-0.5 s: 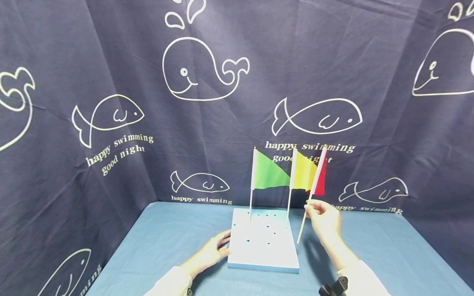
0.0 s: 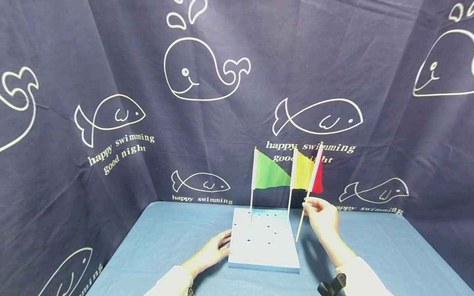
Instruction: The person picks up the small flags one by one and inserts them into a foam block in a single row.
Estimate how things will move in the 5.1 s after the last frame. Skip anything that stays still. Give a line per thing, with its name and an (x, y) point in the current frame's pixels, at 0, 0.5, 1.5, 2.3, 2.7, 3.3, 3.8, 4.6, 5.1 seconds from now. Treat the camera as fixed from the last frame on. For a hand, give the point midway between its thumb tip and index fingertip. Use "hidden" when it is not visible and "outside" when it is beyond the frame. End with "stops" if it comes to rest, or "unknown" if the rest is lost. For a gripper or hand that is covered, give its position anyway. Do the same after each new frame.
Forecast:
small red flag: (315, 178) (314, 176) (306, 175) (298, 173) (297, 174) (294, 173) (290, 174) (287, 176) (286, 178)
right hand: (310, 203) (307, 199) (295, 198) (288, 195) (285, 194) (282, 193) (278, 194) (276, 196) (276, 198)

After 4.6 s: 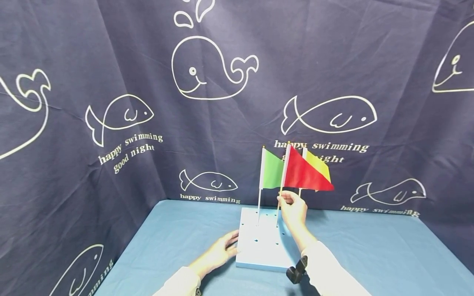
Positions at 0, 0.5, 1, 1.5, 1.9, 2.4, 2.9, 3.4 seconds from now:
right hand: (284, 196) (284, 198) (284, 200) (282, 201) (283, 201) (284, 202) (286, 201) (296, 206)

